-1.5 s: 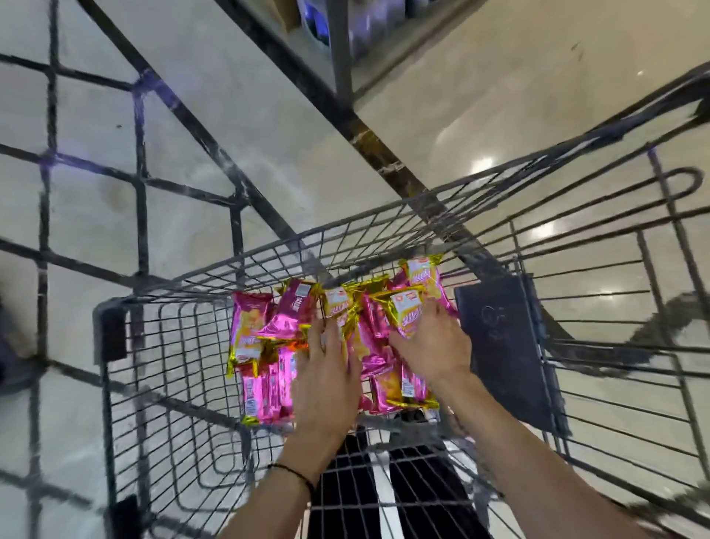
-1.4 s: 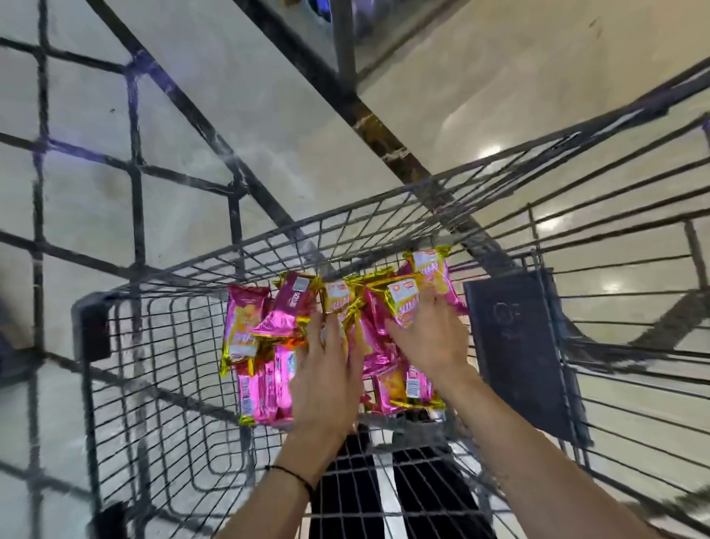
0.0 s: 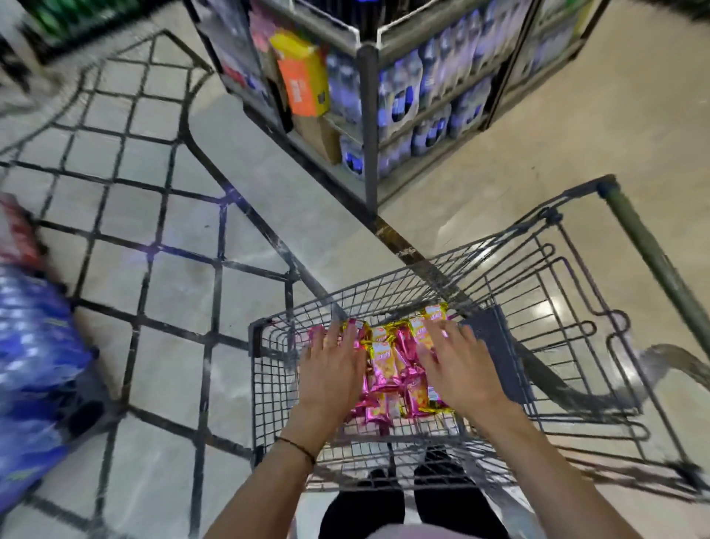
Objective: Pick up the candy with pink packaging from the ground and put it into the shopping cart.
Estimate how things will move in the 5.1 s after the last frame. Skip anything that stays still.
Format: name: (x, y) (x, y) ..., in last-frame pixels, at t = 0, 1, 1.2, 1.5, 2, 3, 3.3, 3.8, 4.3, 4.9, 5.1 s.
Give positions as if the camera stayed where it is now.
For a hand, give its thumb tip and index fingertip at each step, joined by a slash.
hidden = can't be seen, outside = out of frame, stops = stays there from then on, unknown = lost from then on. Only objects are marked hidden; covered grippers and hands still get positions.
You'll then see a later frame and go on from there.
left hand: (361, 350)/(350, 324) outside/(203, 537) outside outside unknown
right hand: (421, 344)/(429, 321) (347, 456)/(334, 403) outside/(237, 513) outside unknown

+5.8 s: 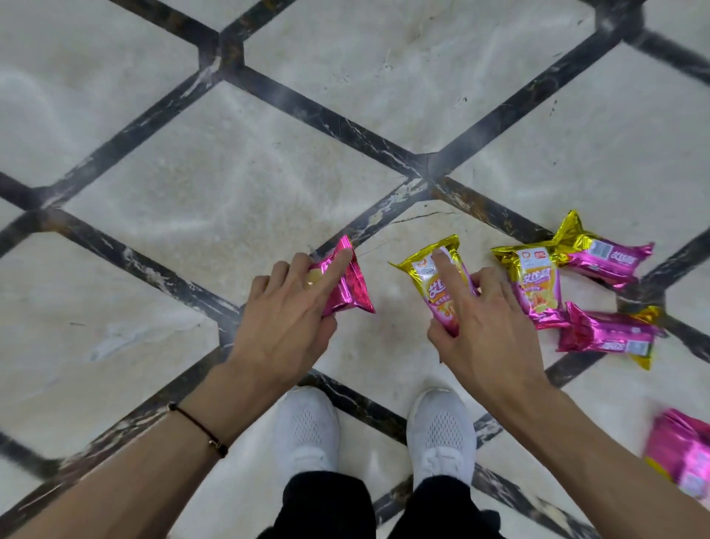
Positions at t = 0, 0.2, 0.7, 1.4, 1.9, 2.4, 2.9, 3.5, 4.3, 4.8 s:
pink and gold candy packet: (440, 284) (471, 289) hidden hidden hidden hidden hidden hidden hidden hidden
left hand: (325, 316)/(340, 249) (320, 330)/(320, 228) unknown
right hand: (438, 326)/(442, 257) (466, 344)/(482, 243) unknown

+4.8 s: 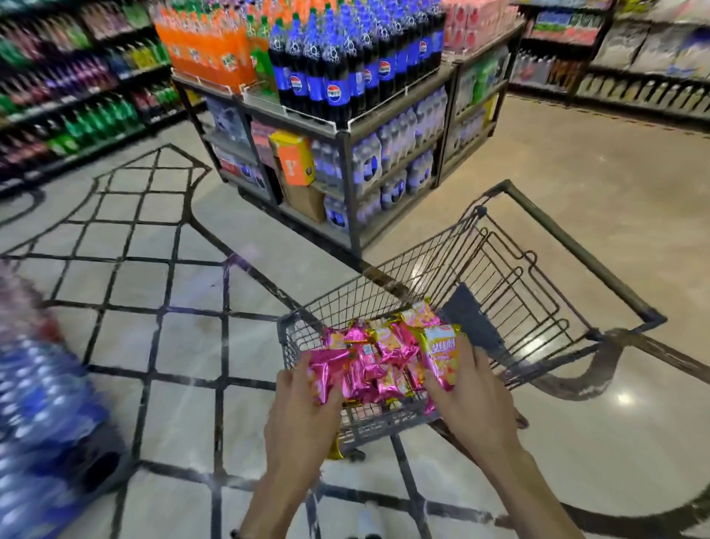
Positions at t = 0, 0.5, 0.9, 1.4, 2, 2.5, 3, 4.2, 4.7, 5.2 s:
pink and gold candy packet: (327, 378) (346, 306) (338, 331) (346, 368) (347, 373) (347, 379) (347, 379) hidden hidden hidden
pink and gold candy packet: (440, 356) (423, 300) (407, 300) (400, 324) (401, 327) (402, 325) (402, 325) hidden hidden hidden
left hand: (340, 375)/(310, 348) (352, 296)/(332, 278) (345, 316)/(323, 305) (355, 361)/(335, 346) (357, 362)/(340, 352) (351, 352)/(338, 342) (328, 351)/(319, 338) outside unknown
right hand: (423, 364)/(459, 334) (413, 311)/(435, 285) (401, 306)/(418, 286) (396, 333)/(408, 313) (398, 338)/(410, 319) (393, 329)/(400, 315) (377, 332)/(382, 316) outside unknown

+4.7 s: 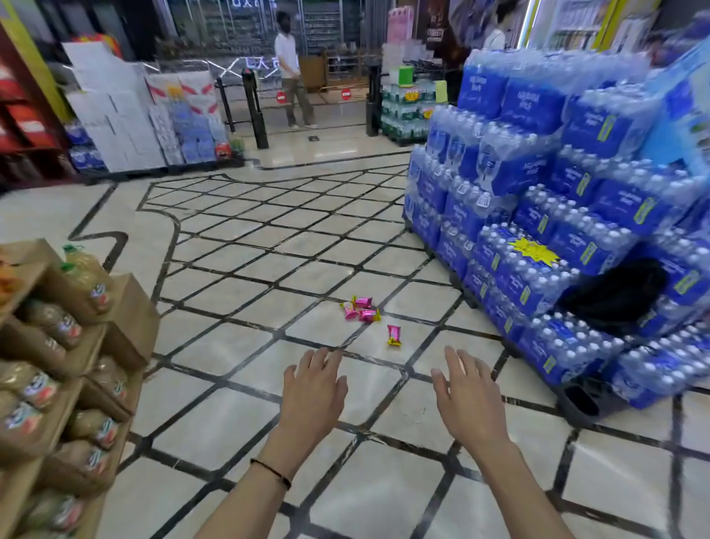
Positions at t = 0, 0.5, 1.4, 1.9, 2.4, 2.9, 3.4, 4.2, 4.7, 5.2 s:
pink and gold candy packet: (368, 316) (368, 316) (368, 316) (368, 316) (368, 316) (368, 316) (373, 315) (372, 263) (386, 197) (391, 159)
pink and gold candy packet: (394, 335) (394, 335) (394, 335) (394, 335) (394, 335) (394, 335) (394, 332) (398, 278) (427, 215) (440, 179)
left hand: (339, 381)/(337, 364) (344, 318)/(341, 304) (346, 238)/(345, 234) (352, 230)/(352, 229) (366, 256)/(367, 254) (369, 311)/(371, 307) (371, 320)/(378, 312) (373, 268)/(376, 258) (386, 202)/(387, 192) (394, 161)/(394, 151)
right hand: (437, 372)/(447, 358) (405, 305)/(413, 292) (376, 237)/(382, 233) (383, 234)/(389, 233) (394, 268)/(398, 265) (391, 322)/(394, 319) (390, 334)/(394, 325) (394, 281)/(401, 272) (423, 218)/(431, 210) (435, 182)/(444, 174)

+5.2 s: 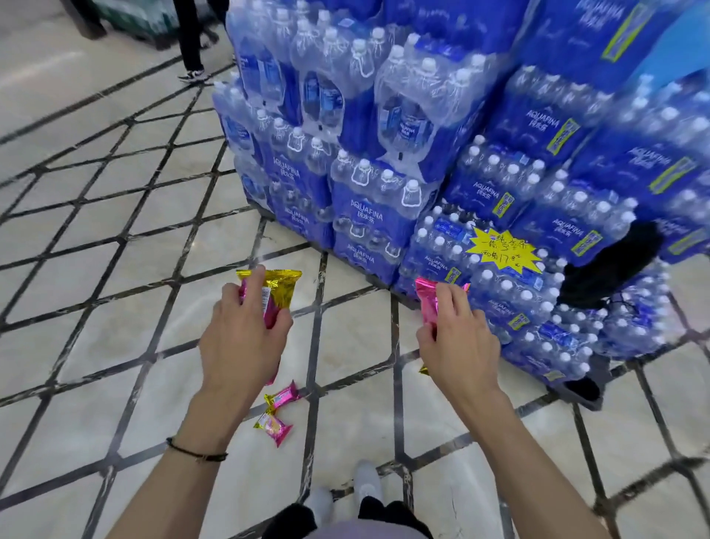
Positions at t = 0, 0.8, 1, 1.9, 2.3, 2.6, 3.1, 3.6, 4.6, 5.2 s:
pink and gold candy packet: (270, 302) (496, 383) (651, 505) hidden hidden hidden hidden hidden outside outside
pink and gold candy packet: (435, 307) outside outside hidden hidden hidden hidden hidden outside outside
left hand: (284, 307)/(263, 269) (509, 407)/(518, 348) outside/(691, 475) unknown
right hand: (434, 329)/(443, 294) outside outside unknown

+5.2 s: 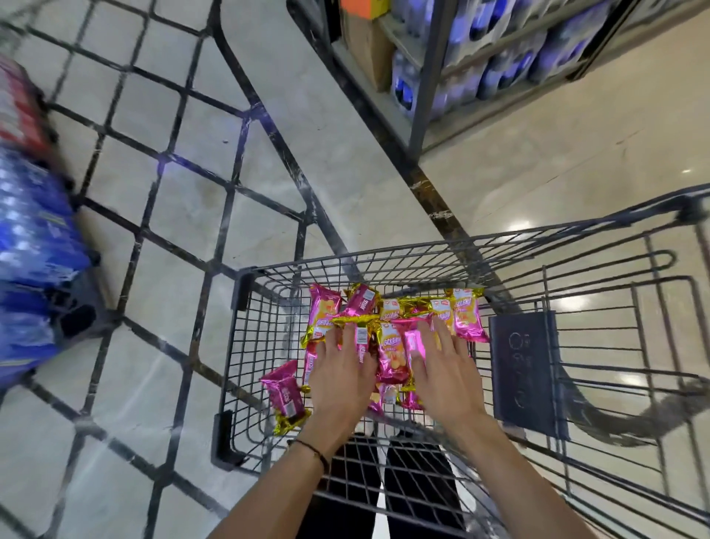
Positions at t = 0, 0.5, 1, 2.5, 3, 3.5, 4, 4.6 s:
left hand: (369, 353)/(353, 325) (331, 368)/(318, 325) (247, 485)/(221, 420) unknown
right hand: (415, 352)/(425, 321) (425, 382)/(435, 338) (354, 445)/(354, 381) unknown

